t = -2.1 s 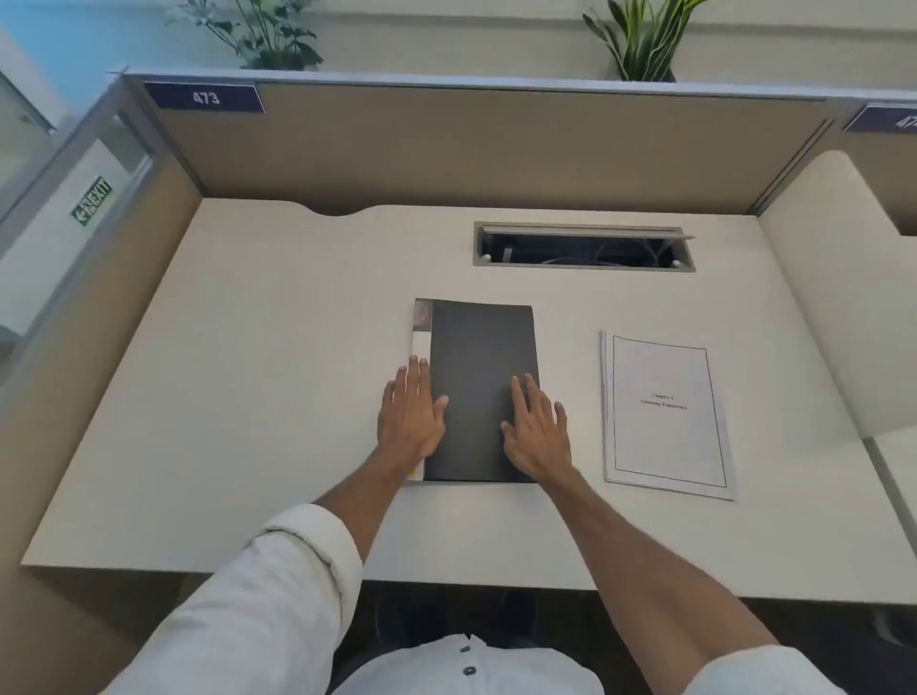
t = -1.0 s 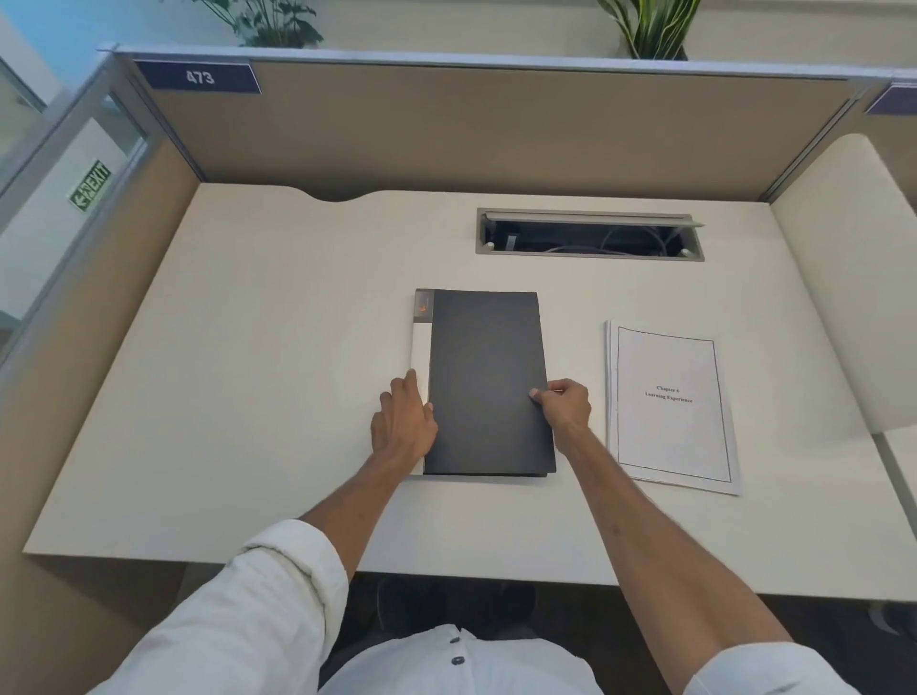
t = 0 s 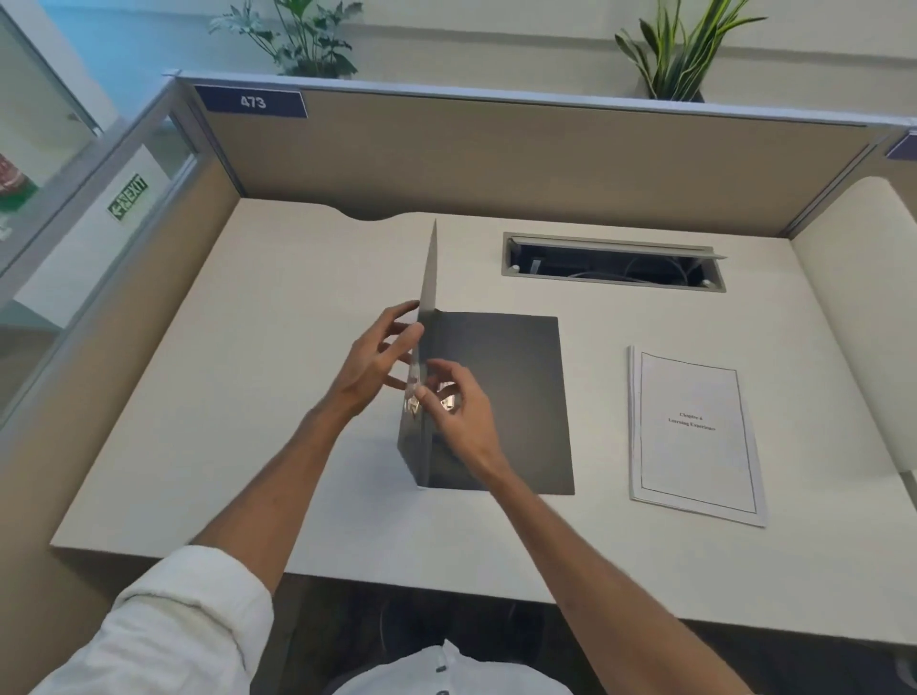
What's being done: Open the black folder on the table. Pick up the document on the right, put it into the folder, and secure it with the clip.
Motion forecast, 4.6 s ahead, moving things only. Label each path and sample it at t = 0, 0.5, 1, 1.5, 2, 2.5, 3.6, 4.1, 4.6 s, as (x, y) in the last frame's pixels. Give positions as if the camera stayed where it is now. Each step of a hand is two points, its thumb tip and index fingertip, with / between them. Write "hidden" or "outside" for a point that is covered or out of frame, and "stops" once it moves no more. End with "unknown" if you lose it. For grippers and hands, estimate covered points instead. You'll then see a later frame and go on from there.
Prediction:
black folder: (480, 398) (432, 396) stops
left hand: (418, 324)/(421, 303) (306, 363)/(308, 325) (334, 395)/(303, 359) (372, 392)/(347, 354) (446, 392)/(428, 346) (451, 398)/(434, 355) (441, 352)/(449, 353) (439, 361)/(450, 335) (447, 367)/(449, 334)
right hand: (418, 388)/(428, 366) (375, 434)/(388, 389) (371, 440)/(380, 401) (416, 411)/(418, 379) (482, 400)/(491, 364) stops

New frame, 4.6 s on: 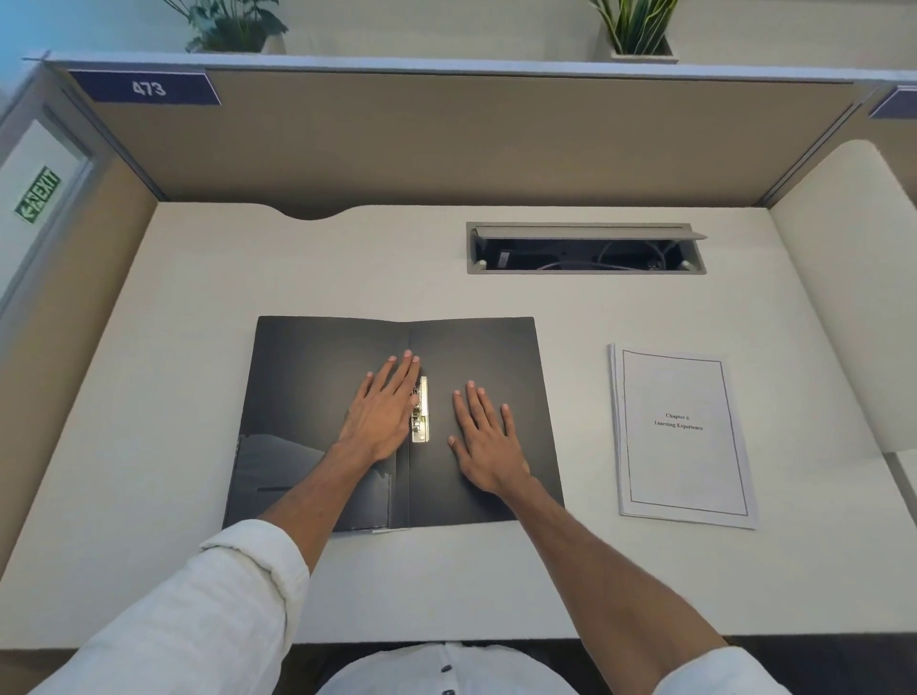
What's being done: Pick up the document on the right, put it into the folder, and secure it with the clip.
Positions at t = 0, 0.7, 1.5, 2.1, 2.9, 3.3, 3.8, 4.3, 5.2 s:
white printed document: (679, 433) (679, 433) (680, 436) (679, 433) (563, 398) (496, 414) (481, 417) stops
left hand: (412, 394)/(411, 355) (564, 422)/(567, 378) (636, 452)/(625, 419) (633, 447)/(623, 410) (495, 419)/(487, 398) (417, 450)/(420, 439) (403, 451)/(412, 436) (414, 452)/(418, 441) (416, 460)/(423, 457)
right hand: (454, 431)/(461, 388) (633, 454)/(646, 413) (745, 452)/(761, 448) (744, 445)/(740, 437) (623, 411)/(612, 400) (549, 424)/(540, 413) (530, 427)/(525, 411) (532, 416)/(547, 409) (541, 416)/(543, 414)

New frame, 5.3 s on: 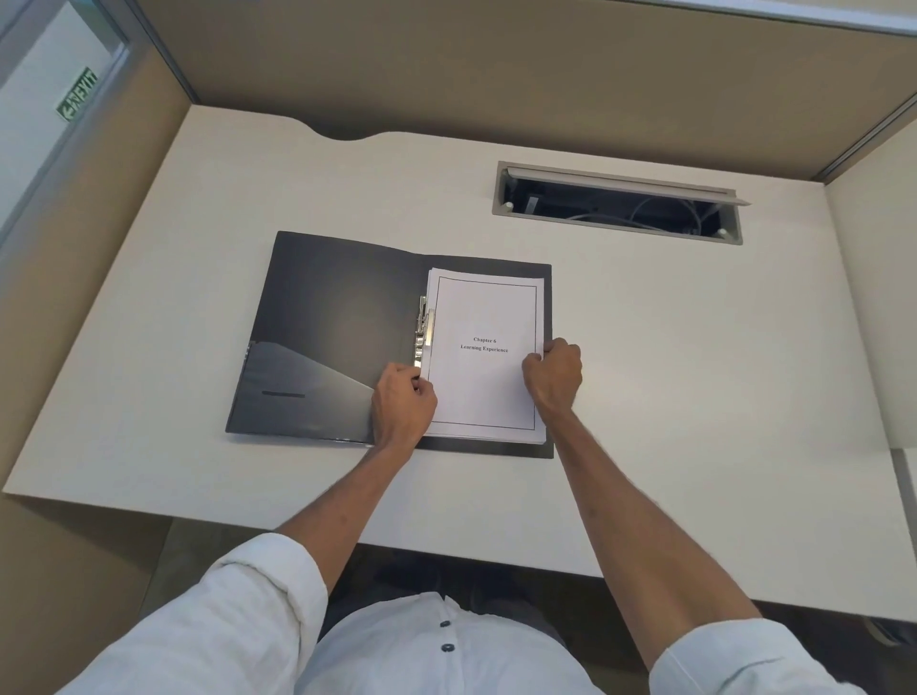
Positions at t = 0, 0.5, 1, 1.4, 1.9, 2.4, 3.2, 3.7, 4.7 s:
left hand: (415, 385)/(423, 385) (444, 420)/(424, 355) (449, 434)/(427, 359) (451, 430)/(426, 356) (454, 427)/(423, 354) (422, 385)/(404, 352) (417, 394)/(418, 390) (420, 398)/(422, 394) (486, 440)/(472, 367)
right hand: (544, 362)/(545, 359) (553, 332)/(544, 316) (486, 292)/(472, 268) (484, 282)/(465, 263) (484, 281)/(462, 263) (540, 297)/(526, 278) (570, 418)/(550, 407) (568, 418)/(551, 408) (540, 319)/(526, 295)

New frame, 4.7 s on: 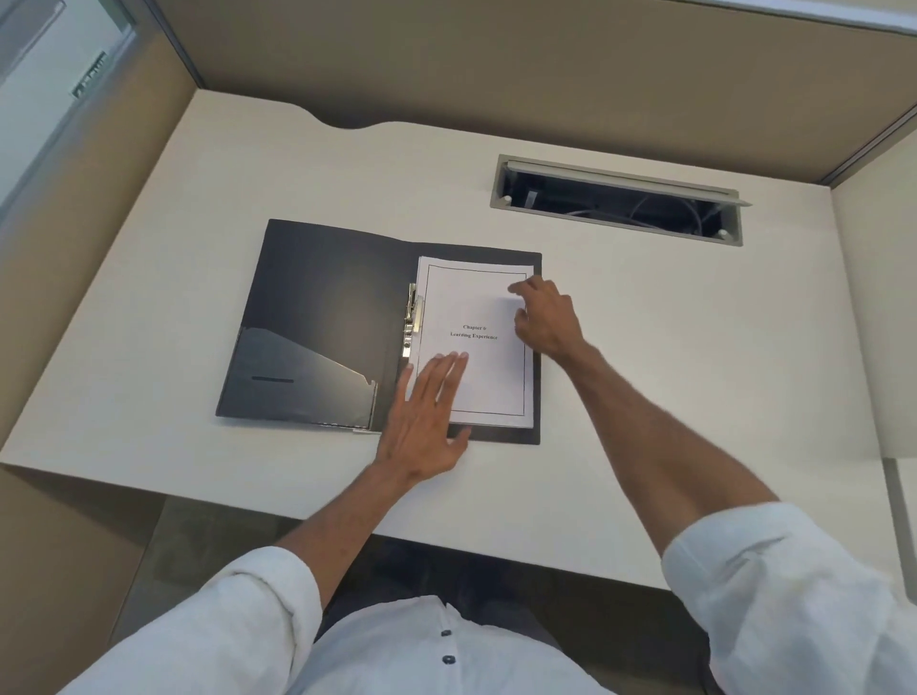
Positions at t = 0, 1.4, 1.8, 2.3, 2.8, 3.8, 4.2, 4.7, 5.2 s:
left hand: (470, 431)/(458, 358) (485, 413)/(476, 351) (406, 322)/(399, 295) (403, 304)/(403, 279) (402, 296)/(411, 275) (405, 325)/(408, 325) (402, 334)/(387, 296) (409, 345)/(385, 303) (399, 347)/(382, 307)
right hand: (530, 313)/(518, 289) (511, 276)/(491, 255) (458, 345)/(465, 298) (449, 368)/(459, 308) stops

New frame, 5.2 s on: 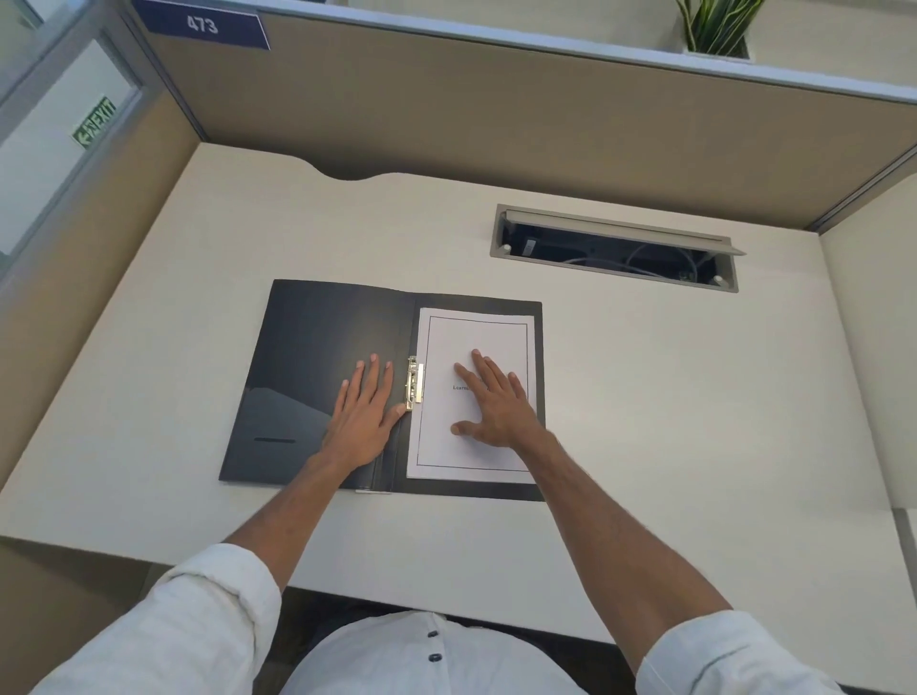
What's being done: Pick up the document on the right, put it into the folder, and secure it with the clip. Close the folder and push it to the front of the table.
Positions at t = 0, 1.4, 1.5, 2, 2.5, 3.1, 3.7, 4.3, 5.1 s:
black folder: (396, 387) (394, 395) (398, 397) (475, 394) (485, 398) (476, 400) (473, 397) (436, 342) (424, 255)
left hand: (402, 402)/(385, 360) (251, 336)/(268, 311) (276, 340)/(297, 307) (461, 402)/(469, 357) (452, 431)/(454, 386) (418, 416)/(405, 371) (426, 399)/(410, 376) (379, 338)/(365, 320) (369, 244)/(360, 224)
right hand: (455, 421)/(463, 360) (366, 386)/(350, 375) (376, 372)/(359, 364) (510, 348)/(501, 359) (544, 424)/(557, 389) (520, 432)/(518, 392) (514, 428)/(521, 390) (501, 341)/(497, 334) (479, 246)/(489, 242)

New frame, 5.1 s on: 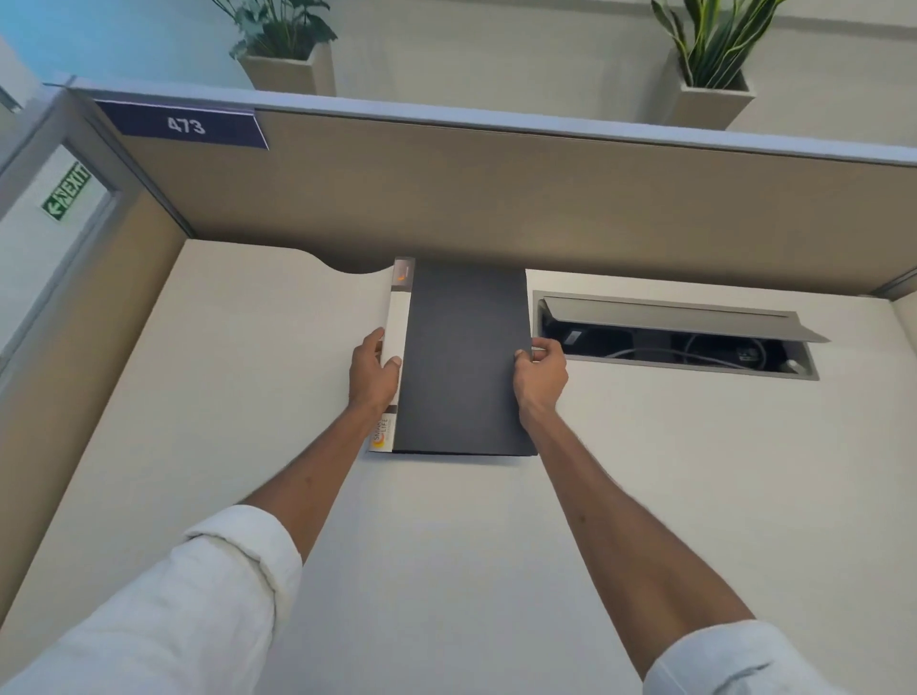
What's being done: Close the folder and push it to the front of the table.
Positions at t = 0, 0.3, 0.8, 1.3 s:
right hand: (525, 354)/(535, 345) (521, 352)/(534, 345) (514, 354)/(529, 349) (486, 369)/(497, 345)

